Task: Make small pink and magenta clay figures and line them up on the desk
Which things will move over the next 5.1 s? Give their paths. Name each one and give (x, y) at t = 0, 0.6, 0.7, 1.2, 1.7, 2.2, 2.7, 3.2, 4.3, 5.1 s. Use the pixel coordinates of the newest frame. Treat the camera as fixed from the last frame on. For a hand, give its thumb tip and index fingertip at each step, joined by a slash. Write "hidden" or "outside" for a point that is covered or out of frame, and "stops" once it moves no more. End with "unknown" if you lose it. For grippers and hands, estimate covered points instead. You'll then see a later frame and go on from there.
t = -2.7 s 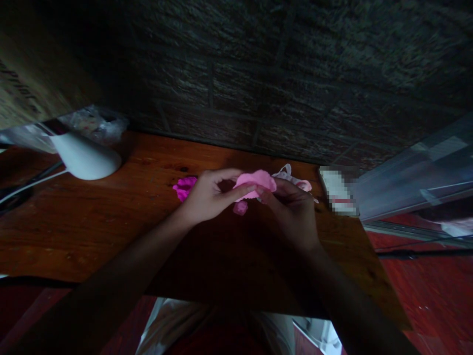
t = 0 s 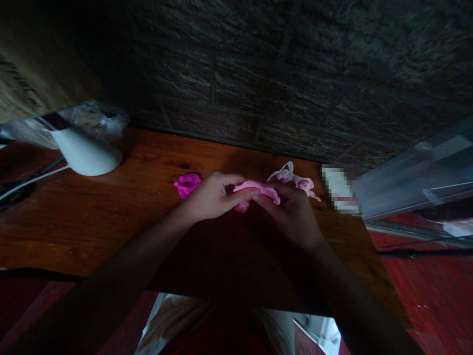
flattened pink clay piece: (258, 188) (259, 180) (256, 180) (251, 185) (243, 196) (249, 198) (251, 194) (251, 195) (251, 199) (257, 196)
small pink clay lump: (242, 206) (242, 206) (242, 206) (242, 206) (242, 206) (239, 203) (241, 198) (244, 188) (248, 181) (245, 177)
left hand: (258, 192)/(243, 201) (256, 190)/(237, 198) (257, 190)/(246, 194) (246, 185)/(246, 182) (233, 201)/(249, 190) (242, 209)/(228, 206) (244, 207)/(246, 197) (247, 202)/(246, 182) (247, 196)/(244, 176) (246, 193)/(239, 175)
right hand: (252, 196)/(251, 194) (260, 187)/(258, 195) (261, 188)/(257, 191) (258, 192)/(250, 188) (248, 212)/(237, 194) (250, 206)/(244, 201) (250, 203)/(242, 195) (246, 206)/(245, 190) (249, 202)/(255, 179) (258, 188)/(255, 180)

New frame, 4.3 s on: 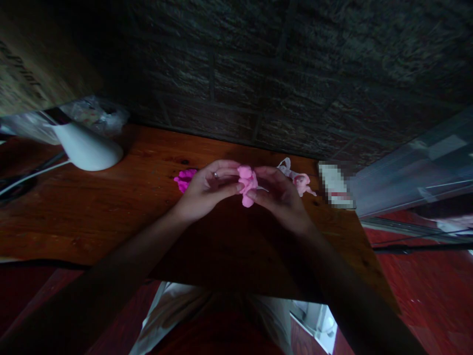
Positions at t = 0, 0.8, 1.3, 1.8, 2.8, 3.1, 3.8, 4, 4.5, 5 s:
flattened pink clay piece: (249, 192) (255, 189) (264, 192) (266, 197) (269, 199) (262, 189) (267, 190) (267, 190) (264, 188) (263, 187)
small pink clay lump: (245, 175) (243, 171) (246, 177) (249, 181) (251, 184) (246, 177) (249, 186) stops
left hand: (245, 189)/(242, 170) (244, 186)/(237, 169) (245, 190)/(238, 173) (246, 195)/(245, 178) (249, 196)/(246, 181) (246, 192)/(240, 174) (251, 197)/(248, 185) (250, 199)/(248, 186) (251, 195)/(247, 182) (250, 195)/(248, 183)
right hand: (247, 194)/(252, 173) (255, 181)/(253, 173) (261, 177)/(264, 168) (258, 181)/(262, 173) (258, 182)/(263, 174) (265, 173)/(264, 172) (258, 183)/(266, 167) (256, 185)/(264, 170) (258, 184)/(262, 168) (255, 186)/(260, 169)

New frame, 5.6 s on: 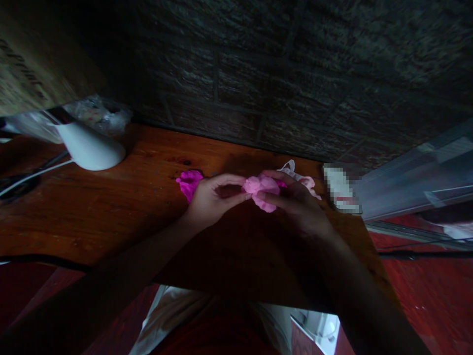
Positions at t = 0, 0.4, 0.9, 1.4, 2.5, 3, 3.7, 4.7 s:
flattened pink clay piece: (267, 193) (267, 194) (264, 199) (266, 202) (266, 206) (261, 199) (261, 198) (262, 184)
small pink clay lump: (253, 185) (254, 186) (252, 191) (253, 193) (254, 197) (247, 188) (247, 189) (248, 180)
left hand: (252, 198)/(249, 184) (251, 201)/(250, 186) (254, 201)/(248, 188) (253, 203)/(249, 190) (256, 207)/(249, 182) (254, 199)/(243, 173) (251, 200)/(244, 178) (249, 191)/(242, 167)
right hand: (257, 196)/(262, 173) (255, 196)/(260, 174) (263, 184)/(260, 174) (260, 185)/(261, 174) (259, 190)/(257, 182) (263, 187)/(262, 176) (259, 195)/(261, 177) (270, 179)/(271, 169)

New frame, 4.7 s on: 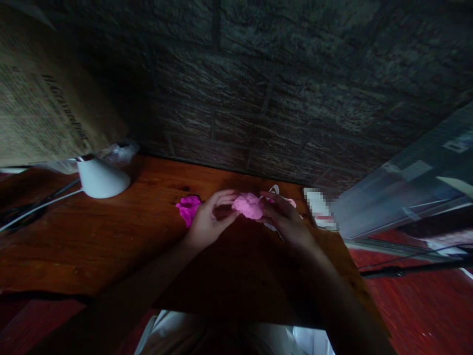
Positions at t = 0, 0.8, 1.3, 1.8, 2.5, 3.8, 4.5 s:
flattened pink clay piece: (252, 207) (255, 205) (250, 201) (245, 194) (248, 198) (243, 197) (244, 196)
small pink clay lump: (240, 204) (250, 214) (244, 213) (240, 208) (241, 210) stops
left hand: (241, 214)/(235, 194) (241, 204)/(241, 203) (242, 209)/(240, 205) (237, 205)/(233, 202) (237, 200)/(232, 202) (235, 202)/(229, 198) (241, 210)/(240, 197)
right hand: (258, 203)/(259, 194) (262, 198)/(262, 193) (258, 200)/(259, 193) (243, 216)/(247, 200) (237, 220)/(241, 206) stops

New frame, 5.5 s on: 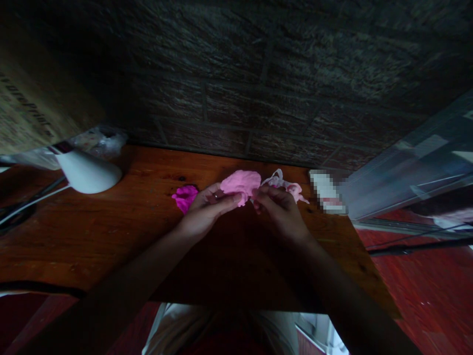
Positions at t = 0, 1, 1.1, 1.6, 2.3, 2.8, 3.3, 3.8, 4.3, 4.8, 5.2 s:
flattened pink clay piece: (241, 182) (240, 183) (240, 182) (240, 179) (240, 181) (241, 179) (248, 180) (253, 193) (255, 203) (257, 205) (255, 207)
small pink clay lump: (242, 199) (242, 200) (242, 199) (240, 197) (241, 198) (241, 197) (243, 192) (237, 185) (243, 188) (248, 191) (246, 192)
left hand: (245, 198)/(239, 188) (245, 198)/(244, 190) (245, 199)/(244, 190) (238, 191)/(233, 190) (238, 192)/(233, 192) (240, 192)/(234, 189) (249, 207)/(243, 186) (241, 194)/(238, 190) (245, 198)/(246, 186) (247, 201)/(246, 189) (245, 202)/(245, 190)
right hand: (251, 191)/(251, 200) (247, 195)/(249, 197) (246, 196)/(248, 195) (247, 193)/(247, 193) (248, 191)/(248, 193) (248, 190)/(249, 192) (251, 190)/(251, 183) (266, 186)/(265, 176) (252, 195)/(254, 181) (251, 199)/(255, 184) (254, 196)/(256, 185)

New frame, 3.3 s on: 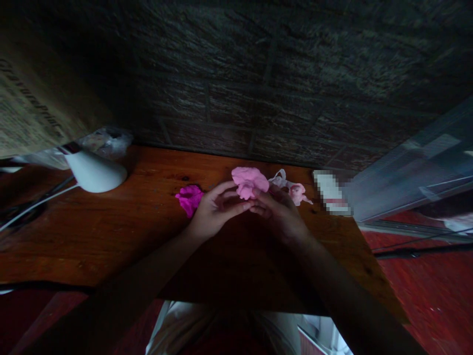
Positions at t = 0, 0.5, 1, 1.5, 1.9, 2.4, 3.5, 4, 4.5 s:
flattened pink clay piece: (251, 179) (256, 192) (258, 202) (260, 204) (258, 206) (260, 208) (258, 216) stops
small pink clay lump: (245, 191) (240, 184) (246, 187) (251, 190) (249, 192) (249, 195) (250, 198) (251, 199) (254, 201)
left hand: (252, 207)/(246, 185) (243, 194)/(241, 189) (248, 197)/(249, 185) (250, 200)/(249, 188) (248, 201)/(248, 189) (246, 202)/(248, 190) (249, 206)/(252, 195) stops
right hand: (254, 189)/(254, 182) (269, 186)/(268, 176) (255, 194)/(257, 180) (254, 198)/(258, 184) (257, 195)/(259, 184) (260, 195)/(263, 181) (265, 198)/(262, 193) (262, 196)/(260, 184) (256, 200)/(250, 191)

